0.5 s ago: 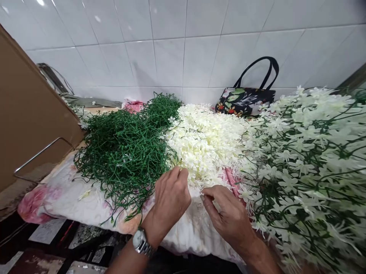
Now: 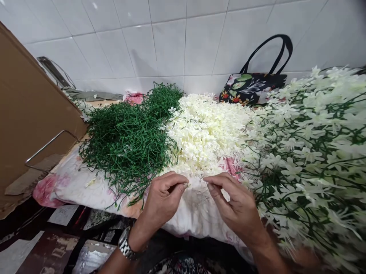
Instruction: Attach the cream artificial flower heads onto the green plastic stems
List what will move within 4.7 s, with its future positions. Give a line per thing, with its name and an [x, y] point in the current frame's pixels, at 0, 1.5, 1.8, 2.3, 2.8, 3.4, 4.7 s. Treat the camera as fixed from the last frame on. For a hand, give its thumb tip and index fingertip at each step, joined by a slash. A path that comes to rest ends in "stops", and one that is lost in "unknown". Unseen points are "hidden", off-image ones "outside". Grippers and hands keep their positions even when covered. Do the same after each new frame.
green plastic branched stem: hidden [159, 191] [158, 184] hidden hidden [176, 211] [187, 209]
cream artificial flower head: hidden [201, 211] [201, 210] [199, 211] [198, 211] [197, 216] [193, 210]
left hand: [184, 182]/[190, 187] [154, 195]/[164, 195] [152, 198]/[166, 199] [155, 200]/[167, 206] [154, 201]/[165, 207] [170, 207]/[176, 217] [184, 208]/[189, 219]
right hand: [210, 186]/[202, 184] [206, 209]/[203, 215] [206, 206]/[203, 212] [205, 206]/[201, 211] [204, 207]/[201, 212] [202, 213]/[200, 219] [199, 208]/[195, 215]

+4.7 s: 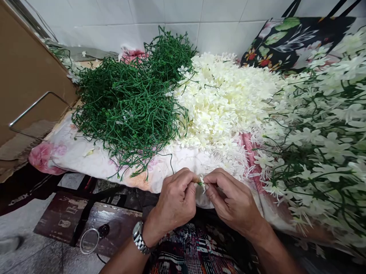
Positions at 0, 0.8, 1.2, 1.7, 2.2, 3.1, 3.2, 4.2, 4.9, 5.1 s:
green plastic branched stem: [196, 183] [194, 180] [195, 183] [197, 182] [197, 183] [207, 181] [214, 179] [165, 196] [179, 220] [182, 228]
cream artificial flower head: [202, 183] [202, 183] [201, 184] [202, 184] [202, 185] hidden hidden [196, 216] [196, 216] [198, 219]
left hand: [192, 181]/[198, 192] [191, 180]/[199, 188] [190, 183]/[198, 190] [192, 181]/[199, 192] [192, 184]/[200, 194] [256, 272]/[248, 264] [238, 263]/[252, 264] [177, 172]/[176, 174] [181, 215]/[190, 226] [180, 226]/[185, 245]
right hand: [209, 182]/[205, 189] [206, 181]/[201, 186] [208, 185]/[203, 189] [209, 183]/[204, 189] [208, 184]/[203, 190] [202, 187]/[208, 199] [210, 187]/[212, 201] [240, 187]/[232, 186] [209, 227]/[195, 213] [199, 219]/[191, 214]

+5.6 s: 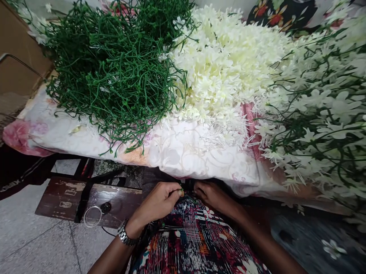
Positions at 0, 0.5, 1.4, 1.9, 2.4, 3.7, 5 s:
green plastic branched stem: [181, 192] [188, 200] [174, 161] [177, 138] [186, 115] [184, 129] [183, 145]
cream artificial flower head: [201, 195] [206, 201] [193, 204] [196, 188] hidden [187, 170] [177, 194]
cream artificial flower head: hidden hidden hidden hidden hidden [205, 135] [204, 151]
thin white plastic stamen: hidden hidden hidden hidden hidden [226, 131] [212, 150]
left hand: [181, 191]/[182, 202] [185, 198]/[181, 211] [186, 145]/[186, 148] [185, 136]/[186, 143] [191, 114]/[190, 122] [201, 135]/[193, 135] [204, 151]/[200, 151]
right hand: [197, 189]/[196, 195] [212, 198]/[210, 204] [238, 147]/[230, 149] [220, 142]/[213, 152] [229, 125]/[224, 132] [230, 127]/[222, 128] [211, 149]/[209, 152]

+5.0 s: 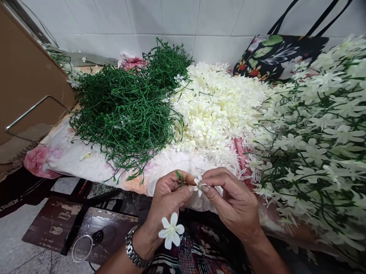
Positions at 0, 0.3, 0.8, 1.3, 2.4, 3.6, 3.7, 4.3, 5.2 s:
green plastic branched stem: [180, 180] [179, 181] [180, 183] [181, 185] [191, 191] [185, 190] [186, 189] stops
cream artificial flower head: [171, 231] [175, 234] [187, 243] [205, 220] [182, 237] [181, 229] [177, 232] [176, 233] [181, 228]
cream artificial flower head: [198, 186] [198, 187] [199, 189] [207, 182] [202, 188] [196, 181] [197, 180] [197, 179] [194, 176]
left hand: [197, 187]/[195, 186] [202, 188]/[196, 188] [199, 188]/[193, 185] [191, 183]/[201, 183] [188, 189]/[205, 189] [189, 180]/[192, 193] [189, 181]/[195, 191] [189, 179]/[195, 185] [186, 178]/[193, 187]
right hand: [205, 185]/[202, 188] [203, 188]/[201, 190] [201, 191]/[197, 182] [211, 183]/[208, 183] [207, 188]/[206, 192] [199, 179]/[200, 185] [201, 180]/[199, 183] [203, 180]/[201, 182] [200, 176]/[195, 181]

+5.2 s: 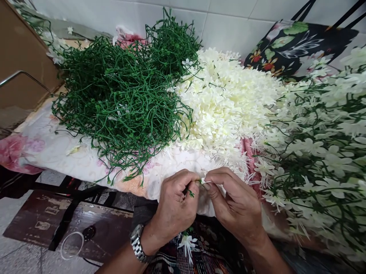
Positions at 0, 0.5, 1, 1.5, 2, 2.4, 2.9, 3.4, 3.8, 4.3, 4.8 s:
green plastic branched stem: [192, 193] [192, 194] [185, 195] [188, 197] [192, 195] [193, 197] [194, 195] [195, 192] [184, 194] [190, 196] [198, 198]
cream artificial flower head: [188, 243] [184, 245] [175, 247] [177, 246] [181, 241] [182, 241] [187, 239] [187, 240] [181, 249] [184, 243] [187, 239]
cream artificial flower head: [203, 182] [205, 183] [205, 188] [204, 187] [206, 186] [207, 186] [205, 182] [204, 180] [204, 186] [205, 189] [207, 191]
thin white plastic stamen: hidden hidden [215, 190] [209, 188] [212, 185] [212, 185] [209, 182] [211, 185] [213, 187] hidden hidden
left hand: [193, 182]/[200, 193] [194, 184]/[202, 193] [198, 185]/[202, 196] [195, 185]/[199, 199] [195, 184]/[200, 196] [196, 184]/[202, 195] [194, 183]/[198, 197] [194, 182]/[198, 194] [196, 185]/[199, 195] [198, 185]/[203, 200] [195, 191]/[202, 204]
right hand: [209, 182]/[204, 187] [211, 186]/[208, 190] [217, 192]/[206, 192] [212, 185]/[207, 191] [214, 184]/[209, 188] [213, 184]/[209, 189] [212, 181]/[206, 188] [212, 181]/[205, 187] [213, 187]/[206, 193] [214, 188]/[209, 195] [216, 190]/[208, 196]

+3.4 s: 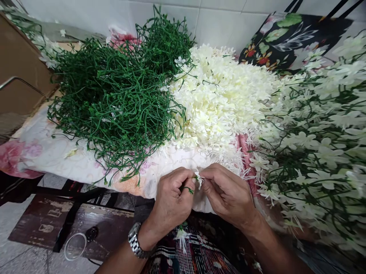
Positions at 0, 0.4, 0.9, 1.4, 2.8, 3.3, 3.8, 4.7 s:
green plastic branched stem: [190, 190] [179, 192] [185, 194] [193, 195] [182, 196] [182, 195] [183, 194] [184, 192]
cream artificial flower head: [182, 236] [175, 245] [179, 239] [183, 235] [170, 245] stops
cream artificial flower head: [198, 178] [198, 184] [200, 187] [201, 188] [201, 191] [200, 187] stops
thin white plastic stamen: [205, 182] [206, 184] hidden hidden [208, 190] hidden hidden hidden
left hand: [189, 180]/[193, 192] [190, 183]/[193, 192] [192, 183]/[197, 197] [190, 189]/[197, 201] [194, 190]/[194, 200] [193, 188]/[192, 201] stops
right hand: [205, 178]/[199, 185] [206, 185]/[200, 190] [208, 185]/[203, 192] [210, 187]/[202, 193] [211, 193]/[203, 191] [207, 189]/[200, 191] [207, 185]/[200, 189] [210, 188]/[203, 188]

